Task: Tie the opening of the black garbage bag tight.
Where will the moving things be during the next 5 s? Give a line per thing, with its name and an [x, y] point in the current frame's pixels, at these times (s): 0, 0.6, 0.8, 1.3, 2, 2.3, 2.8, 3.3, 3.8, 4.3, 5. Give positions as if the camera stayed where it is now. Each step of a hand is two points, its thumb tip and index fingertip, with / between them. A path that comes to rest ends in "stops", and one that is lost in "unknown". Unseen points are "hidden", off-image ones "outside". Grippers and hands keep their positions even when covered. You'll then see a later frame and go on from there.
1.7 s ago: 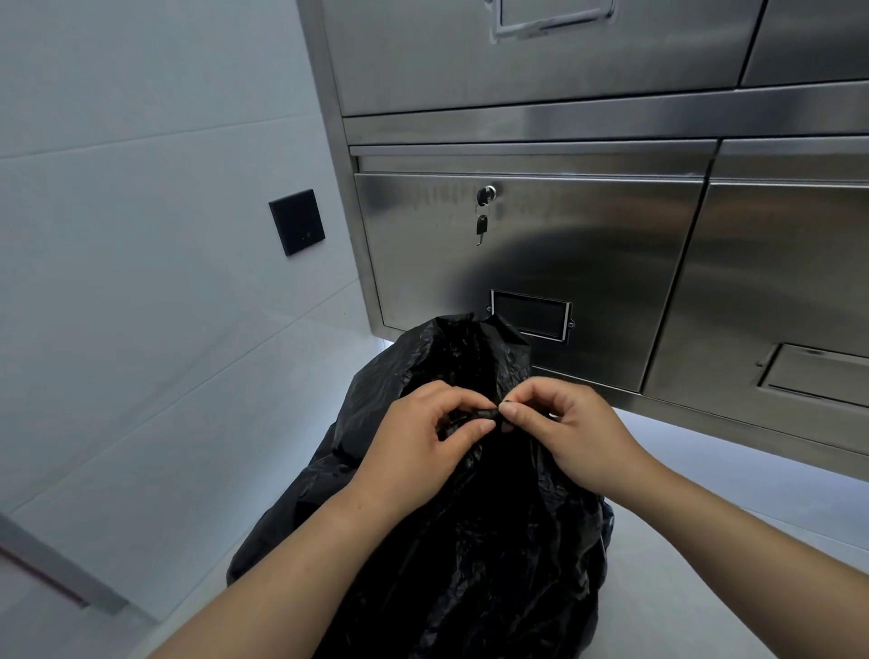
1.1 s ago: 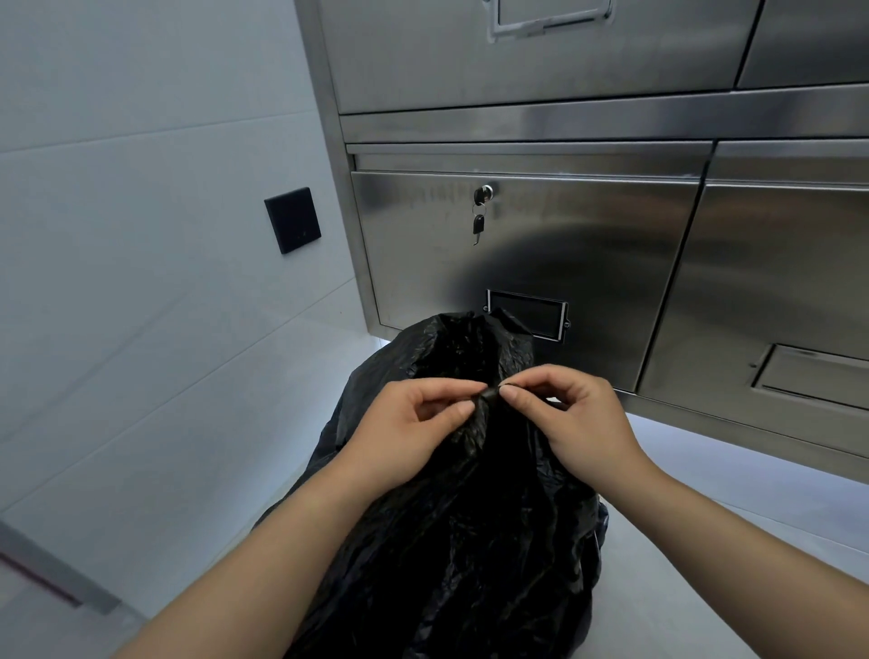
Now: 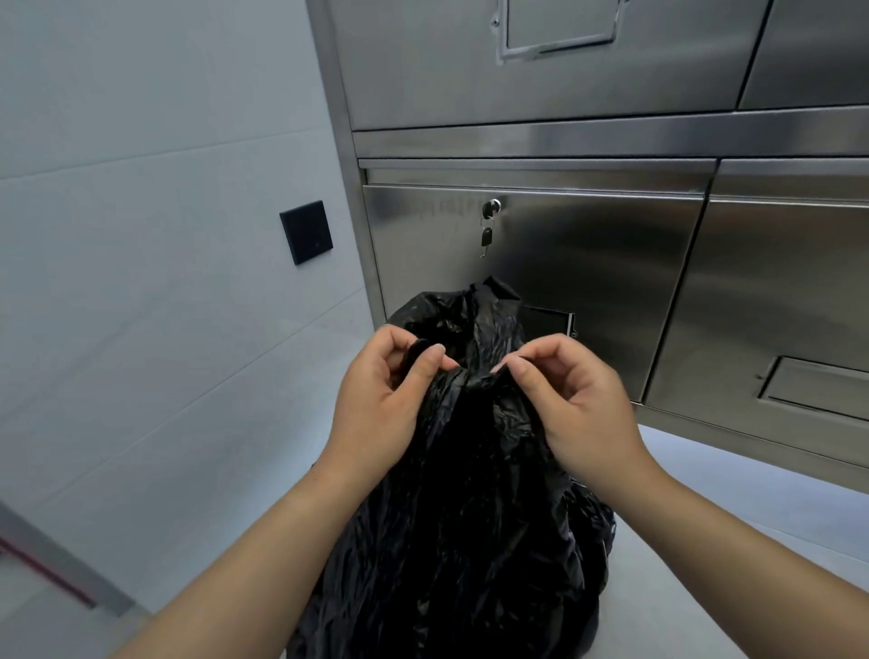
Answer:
black garbage bag: [464, 489] [458, 516] [462, 508] [474, 527] [474, 516] [474, 522] [472, 522] [468, 517] [453, 551] [456, 524] [510, 498]
left hand: [444, 345]/[436, 361] [399, 380]/[392, 395] [448, 352]/[440, 372] [476, 404]/[478, 410] [481, 403]/[488, 401] [480, 419]/[491, 412] [464, 414]/[472, 409] [440, 413]/[448, 409] [439, 481]/[436, 475] [427, 451]/[417, 449] [407, 432]/[398, 426]
right hand: [504, 360]/[504, 366] [547, 391]/[541, 401] [526, 369]/[525, 380] [499, 401]/[500, 416] [518, 377]/[507, 381] [517, 398]/[494, 398] [528, 392]/[502, 395] [532, 382]/[505, 383] [511, 450]/[499, 455] [527, 432]/[514, 432] [586, 385]/[579, 385]

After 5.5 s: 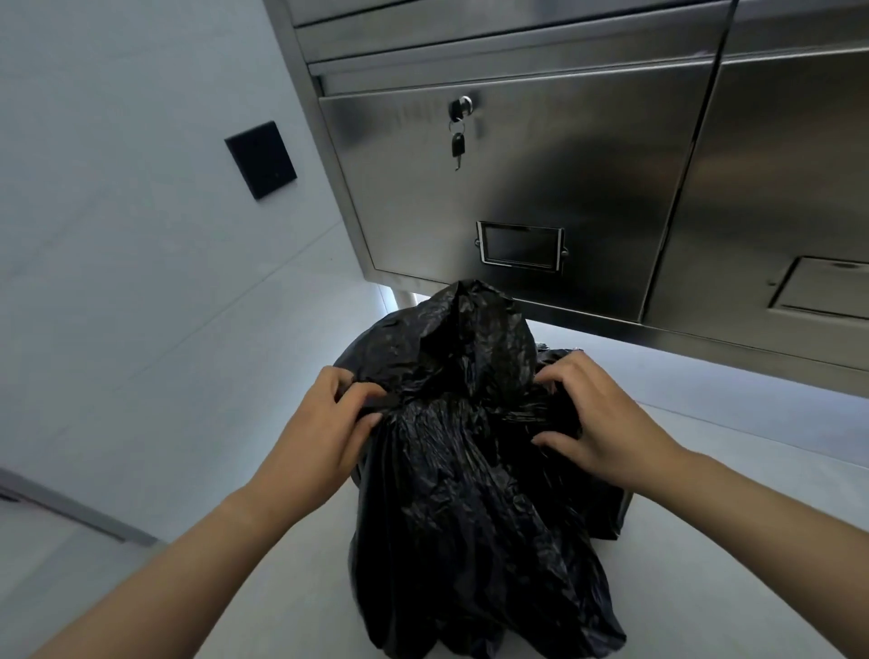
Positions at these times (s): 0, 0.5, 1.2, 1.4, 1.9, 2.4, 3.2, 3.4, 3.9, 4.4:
black garbage bag: [475, 469] [458, 464] [453, 461] [465, 466] [482, 460] [473, 427] [472, 508] [474, 513] [481, 518] [480, 529]
left hand: [374, 413]/[381, 394] [350, 427]/[359, 422] [364, 443]/[374, 412] [380, 435]/[383, 427] [396, 403]/[394, 412] [384, 360]/[382, 355] [419, 480]/[419, 468] [416, 515]/[421, 504] [403, 531]/[434, 493] [409, 526]/[414, 513]
right hand: [533, 443]/[528, 383] [530, 411]/[534, 389] [517, 377]/[517, 372] [540, 380]/[546, 388] [576, 371]/[580, 379] [552, 309]/[592, 217] [473, 454]/[450, 445] [458, 493]/[435, 458] [466, 506]/[450, 466] [455, 512]/[446, 467]

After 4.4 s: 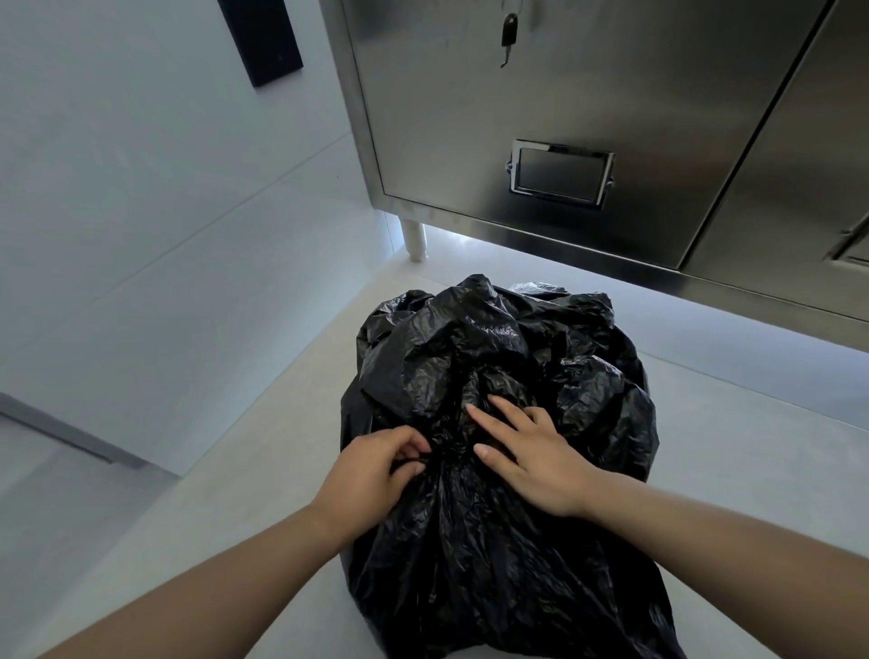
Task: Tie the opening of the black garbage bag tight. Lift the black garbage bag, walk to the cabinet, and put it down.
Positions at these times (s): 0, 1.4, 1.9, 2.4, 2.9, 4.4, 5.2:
black garbage bag: [500, 469] [496, 472] [494, 472] [512, 236] hidden hidden hidden
left hand: [424, 461]/[431, 448] [407, 465]/[426, 416] [403, 462]/[429, 407] outside/[339, 9] unknown
right hand: [475, 450]/[465, 404] [487, 465]/[483, 361] [491, 448]/[474, 412] [519, 280]/[471, 205] unknown

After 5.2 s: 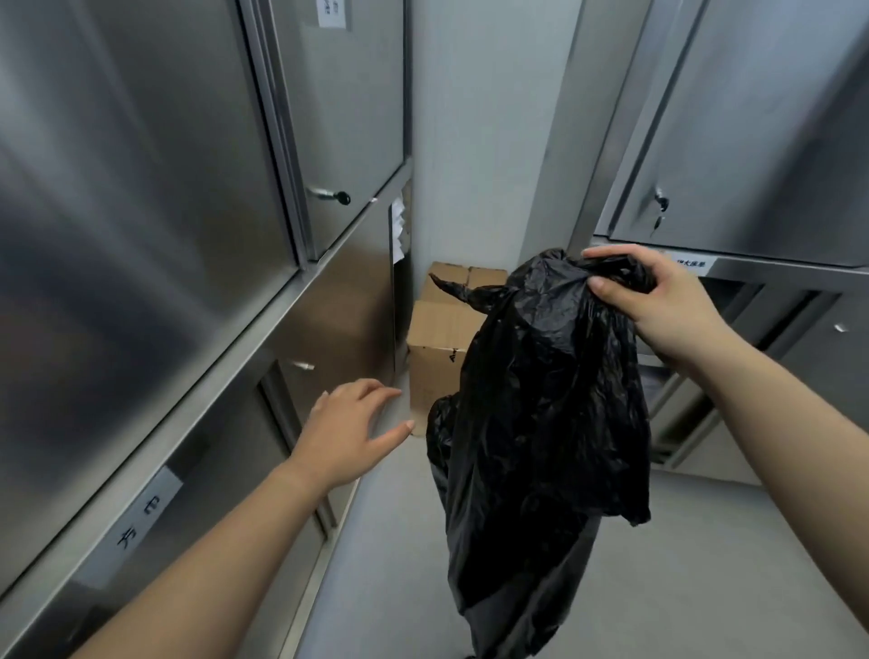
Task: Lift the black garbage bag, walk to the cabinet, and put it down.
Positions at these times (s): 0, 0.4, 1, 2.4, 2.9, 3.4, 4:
black garbage bag: [540, 435] [551, 331] [576, 268] [499, 81] [483, 40] [485, 70] [469, 171]
left hand: [412, 420]/[402, 391] [488, 372]/[477, 346] [507, 319]/[507, 325] outside outside outside [448, 140]/[453, 134]
right hand: [587, 280]/[584, 255] [591, 199]/[588, 173] [636, 131]/[637, 106] outside outside [506, 6]/outside [489, 143]/[492, 131]

